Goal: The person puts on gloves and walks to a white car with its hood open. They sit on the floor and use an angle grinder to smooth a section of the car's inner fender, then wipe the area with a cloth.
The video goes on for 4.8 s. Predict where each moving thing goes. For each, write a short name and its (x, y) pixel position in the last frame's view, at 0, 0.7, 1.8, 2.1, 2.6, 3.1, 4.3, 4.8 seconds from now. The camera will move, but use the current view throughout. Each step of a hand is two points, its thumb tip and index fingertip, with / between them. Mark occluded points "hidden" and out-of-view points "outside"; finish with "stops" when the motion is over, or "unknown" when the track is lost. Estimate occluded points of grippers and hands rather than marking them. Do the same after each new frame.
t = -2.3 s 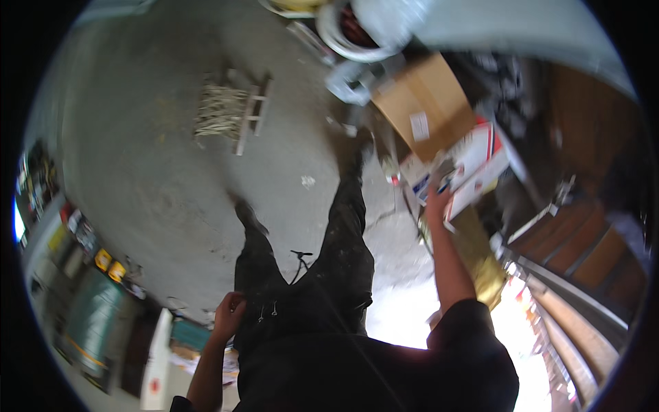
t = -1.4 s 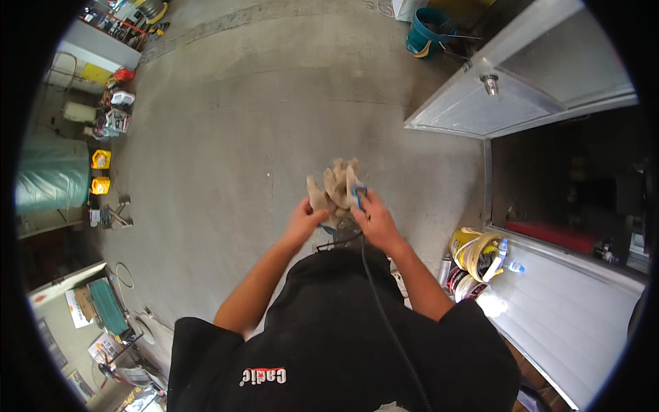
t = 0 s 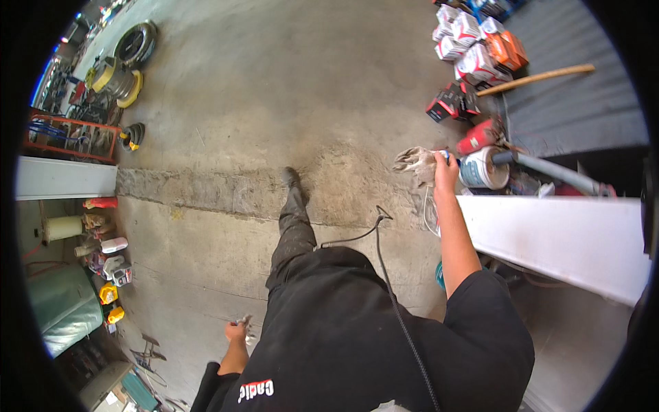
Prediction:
white knit work glove with blue cuff: (246, 329) (226, 45) outside outside outside outside hidden hidden
white knit work glove with blue cuff: (417, 163) (406, 10) outside outside outside outside hidden hidden
left hand: (242, 319)/(235, 322) (221, 53)/(217, 55) outside outside outside outside unknown
right hand: (436, 152)/(436, 154) (419, 4)/(419, 6) outside outside outside outside unknown

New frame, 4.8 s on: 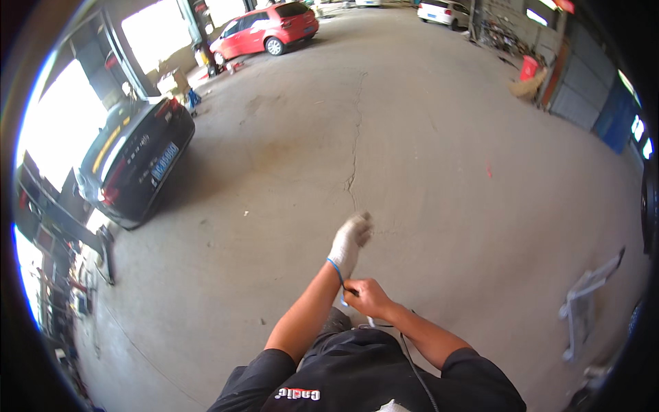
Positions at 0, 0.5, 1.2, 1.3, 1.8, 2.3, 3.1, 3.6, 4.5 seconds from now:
white knit work glove with blue cuff: (348, 299) (402, 133) (401, 68) (401, 73) (395, 42) (359, 36) (348, 29) (348, 24) (343, 11)
left hand: (361, 220)/(364, 213) (339, 91)/(349, 96) (310, 119)/(312, 122) (320, 102)/(322, 105) (366, 50)/(363, 53) (356, 38)/(359, 40) (353, 27)/(352, 30) (350, 22)/(348, 24) (346, 8)/(345, 10)
right hand: (346, 295)/(349, 294) (416, 117)/(416, 122) (411, 66)/(412, 67) (411, 70)/(411, 70) (396, 43)/(396, 42) (359, 34)/(359, 33) (350, 32)/(349, 33) (346, 25)/(343, 25) (340, 15)/(339, 16)

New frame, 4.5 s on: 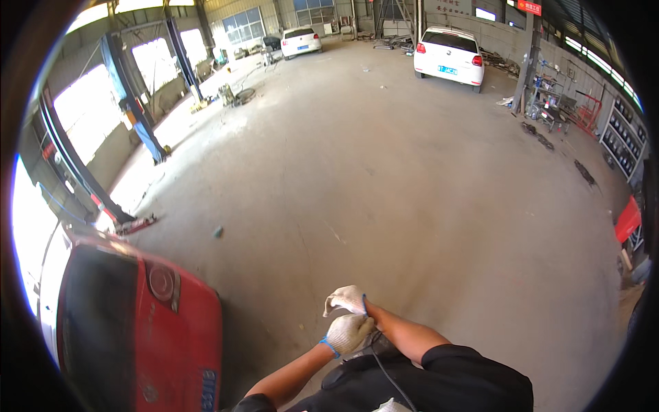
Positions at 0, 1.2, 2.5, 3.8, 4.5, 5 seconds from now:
left hand: (370, 323)/(364, 327) (303, 142)/(302, 144) (268, 98)/(268, 98) (251, 107)/(250, 110) (254, 94)/(253, 97) (249, 81)/(248, 83)
right hand: (329, 302)/(326, 307) (298, 176)/(297, 178) (268, 116)/(267, 117) (279, 85)/(280, 86) (282, 79)/(284, 80) (281, 81)/(282, 81)

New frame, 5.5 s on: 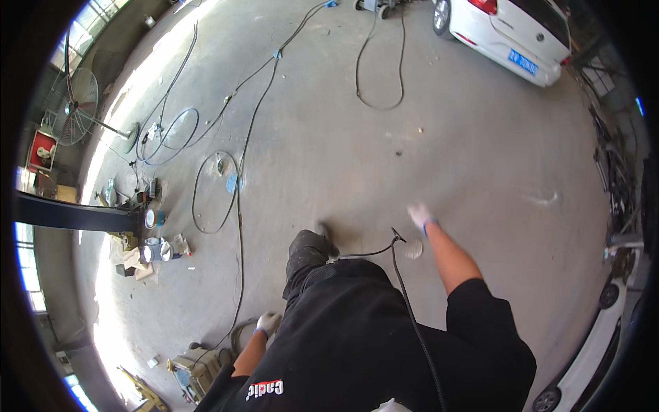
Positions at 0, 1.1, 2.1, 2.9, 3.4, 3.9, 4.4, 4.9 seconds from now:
left hand: (280, 325)/(279, 326) (256, 125)/(255, 131) (266, 4)/(265, 6) outside outside outside outside outside
right hand: (405, 211)/(408, 215) (338, 9)/(341, 14) outside outside outside outside outside outside

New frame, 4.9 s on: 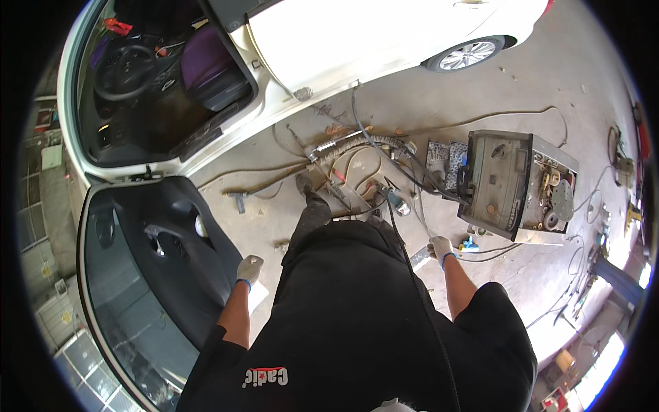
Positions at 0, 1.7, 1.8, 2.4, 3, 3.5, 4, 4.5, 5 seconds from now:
small folding stool with woven seat: (346, 215) (346, 215) (346, 215) (346, 215) (331, 240) (323, 250) (348, 236) hidden hidden
left hand: (260, 260)/(259, 261) (284, 265)/(283, 266) (291, 258)/(291, 260) (317, 238)/(319, 252) (354, 245)/(350, 252) (331, 256)/(331, 260) (359, 246)/(358, 247) (322, 178)/(319, 173) (304, 174)/(301, 169)
right hand: (429, 240)/(427, 241) (410, 201)/(408, 205) (412, 204)/(411, 207) (328, 231)/(333, 233) (325, 182)/(328, 182) (318, 152)/(319, 150) (312, 145)/(312, 140) (318, 160)/(317, 155) (323, 154)/(323, 150)

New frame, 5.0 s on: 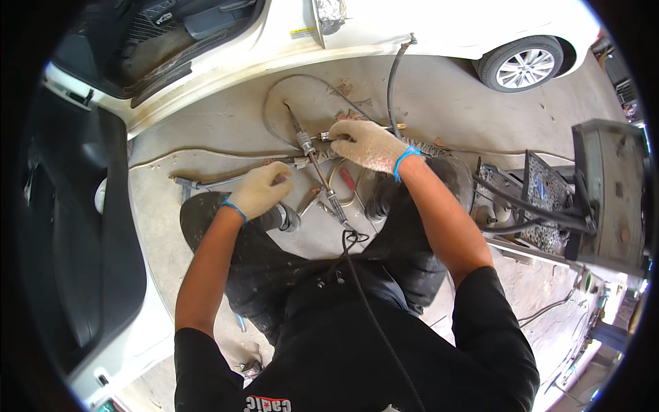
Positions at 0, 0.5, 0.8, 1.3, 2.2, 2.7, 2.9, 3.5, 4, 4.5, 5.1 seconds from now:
blue-grey perforated sanding disc: hidden hidden hidden hidden hidden hidden hidden (360, 161) (347, 144) (334, 146) (328, 123)
left hand: (286, 185)/(283, 176) (319, 171)/(317, 161) (289, 198)/(287, 188) (300, 227)/(300, 221) (306, 221)/(303, 212) (325, 209)/(323, 197) (367, 152)/(365, 118) (374, 185)/(353, 109) (353, 173)/(348, 124) (344, 180)/(332, 134) (347, 156)/(327, 133)
right hand: (338, 144)/(337, 140) (396, 148)/(395, 134) (512, 266)/(513, 261) (380, 311)/(380, 312) unknown

